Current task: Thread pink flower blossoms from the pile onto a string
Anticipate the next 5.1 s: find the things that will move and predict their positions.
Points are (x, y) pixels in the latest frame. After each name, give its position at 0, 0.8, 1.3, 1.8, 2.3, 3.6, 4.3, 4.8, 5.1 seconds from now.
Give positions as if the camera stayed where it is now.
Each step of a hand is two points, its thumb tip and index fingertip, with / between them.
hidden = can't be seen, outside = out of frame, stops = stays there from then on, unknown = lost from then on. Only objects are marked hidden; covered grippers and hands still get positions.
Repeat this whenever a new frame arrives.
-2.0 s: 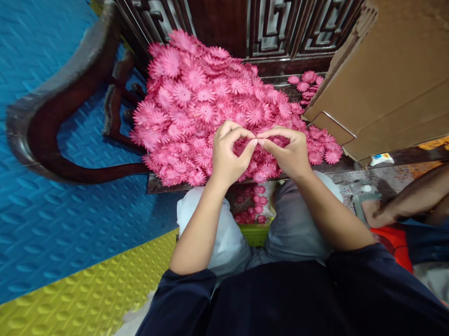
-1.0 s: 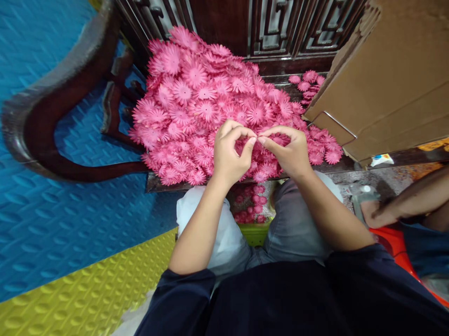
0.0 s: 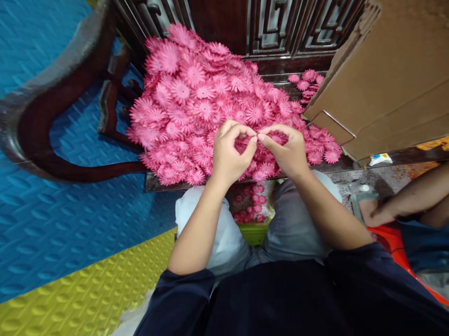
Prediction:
stack of pink flower blossoms: (257, 136) (255, 140) (251, 137) (252, 143) (257, 139) (258, 140) (266, 131) (297, 108) (280, 120)
left hand: (255, 138)/(254, 139) (254, 141)/(255, 142) (241, 136)/(243, 136) (252, 139)/(246, 141) (257, 139)/(254, 137) (261, 139)/(258, 145) (235, 115)/(239, 129) unknown
right hand: (258, 136)/(258, 136) (257, 144)/(254, 145) (255, 142)/(259, 132) (250, 144)/(253, 140) (258, 140)/(257, 138) (257, 140)/(257, 141) (271, 123)/(266, 124) (304, 107)/(295, 115) (288, 117)/(282, 128)

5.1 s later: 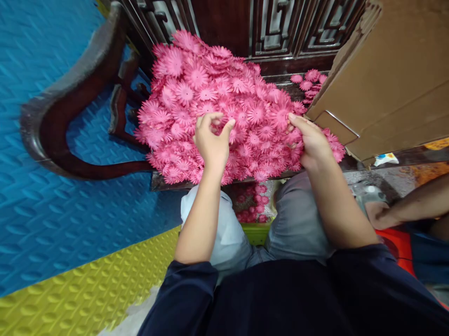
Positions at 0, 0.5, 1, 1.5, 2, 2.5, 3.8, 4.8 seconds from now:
stack of pink flower blossoms: (281, 119) (261, 130) (275, 141) (265, 136) (254, 132) (251, 128) (260, 133) (261, 134)
left hand: (236, 118)/(225, 119) (255, 130)/(247, 140) (248, 124)/(240, 117) (259, 132)/(257, 133) (245, 127)/(241, 128) (244, 131)/(238, 130) (259, 130)/(259, 133) (259, 134)/(260, 138)
right hand: (288, 116)/(282, 127) (267, 130)/(268, 134) (270, 123)/(264, 131) (268, 124)/(268, 136) (255, 139)/(262, 148) (255, 136)/(259, 140) (263, 131)/(266, 138) (260, 133)/(263, 138)

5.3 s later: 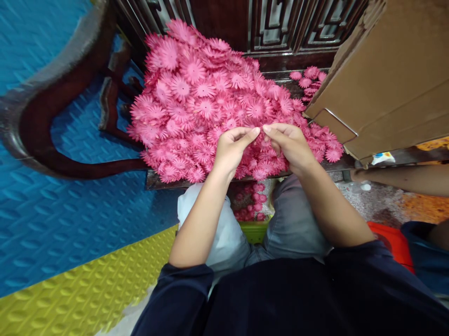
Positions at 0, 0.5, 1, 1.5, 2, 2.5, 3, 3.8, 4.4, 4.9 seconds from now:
stack of pink flower blossoms: (261, 131) (260, 130) (262, 130) (261, 130) (258, 133) (255, 127) (283, 116) (260, 121) (258, 126) (258, 128)
pink flower blossom: hidden hidden hidden hidden hidden (236, 123) (200, 116) hidden hidden hidden
left hand: (264, 130)/(259, 134) (261, 129)/(258, 132) (258, 132)/(258, 132) (260, 129)/(257, 132) (261, 130)/(258, 135) (226, 110)/(228, 127) (178, 115)/(196, 125) (256, 129)/(253, 130) (260, 134)/(260, 132) (251, 134)/(255, 135)
right hand: (262, 125)/(265, 139) (264, 126)/(264, 136) (264, 124)/(265, 137) (263, 125)/(264, 138) (256, 134)/(260, 133) (263, 125)/(262, 133) (280, 116)/(271, 122) (263, 130)/(263, 132) stops

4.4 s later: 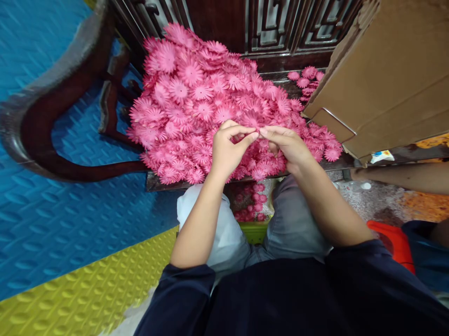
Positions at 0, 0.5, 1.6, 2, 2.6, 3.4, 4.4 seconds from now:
left hand: (257, 135)/(257, 133) (248, 135)/(253, 136) (256, 132)/(253, 135) (256, 130)/(251, 132) (254, 129)/(251, 134) (226, 115)/(223, 127) (225, 118)/(213, 114)
right hand: (260, 131)/(258, 132) (257, 131)/(259, 134) (260, 129)/(263, 135) (260, 126)/(265, 136) (265, 122)/(271, 136) (263, 119)/(271, 138) (270, 118)/(280, 138)

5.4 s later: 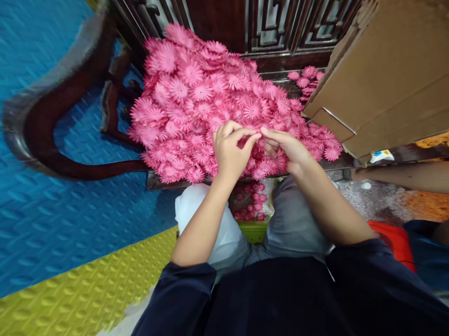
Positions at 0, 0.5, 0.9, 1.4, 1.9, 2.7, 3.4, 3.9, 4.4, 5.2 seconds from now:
stack of pink flower blossoms: (257, 130) (252, 130) (258, 125) (253, 123) (252, 126) (250, 128) (254, 129) (248, 130) (248, 135) (250, 122)
pink flower blossom: hidden (240, 125) (194, 116) hidden hidden hidden hidden hidden hidden hidden
left hand: (258, 134)/(254, 134) (230, 121)/(231, 130) (172, 121)/(183, 124) (227, 119)/(222, 119) (253, 129)/(248, 128) (256, 135)/(253, 134) (255, 129)/(251, 135) (246, 124)/(242, 133) (253, 132)/(248, 139) (216, 115)/(220, 123)
right hand: (260, 126)/(266, 139) (260, 126)/(267, 140) (263, 123)/(266, 134) (263, 122)/(274, 140) (256, 127)/(256, 134) (256, 127)/(258, 137) (257, 123)/(267, 140) (251, 128)/(258, 142) (247, 136)/(251, 138) (256, 121)/(260, 139)

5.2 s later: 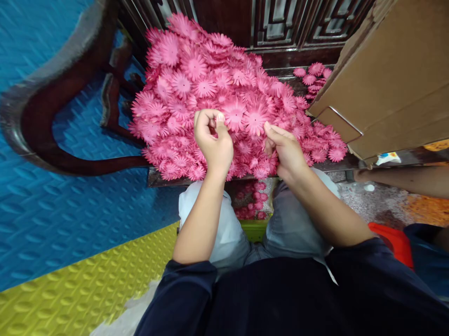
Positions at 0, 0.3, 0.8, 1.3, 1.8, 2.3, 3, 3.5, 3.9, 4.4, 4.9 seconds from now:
stack of pink flower blossoms: (255, 120) (284, 112) (255, 128) (250, 132) (255, 131) (257, 129) (257, 130) (251, 132) (258, 127) (253, 129) (258, 128)
pink flower blossom: (234, 116) (182, 109) (168, 99) hidden hidden hidden hidden hidden hidden hidden hidden
left hand: (221, 112)/(224, 121) (166, 106)/(176, 112) (192, 111)/(164, 100) (209, 112)/(204, 105) (258, 133)/(255, 132) (256, 134)/(256, 134) (250, 134)/(253, 135) (243, 131)/(246, 132) (179, 112)/(186, 110) (199, 112)/(175, 97) (258, 131)/(256, 128)
right hand: (262, 120)/(265, 138) (287, 108)/(291, 129) (265, 125)/(276, 141) (260, 130)/(269, 140) (258, 127)/(265, 137) (260, 124)/(273, 140) (262, 122)/(271, 140) (251, 131)/(258, 143) (257, 124)/(270, 143) (255, 127)/(265, 144) (257, 131)/(262, 141)

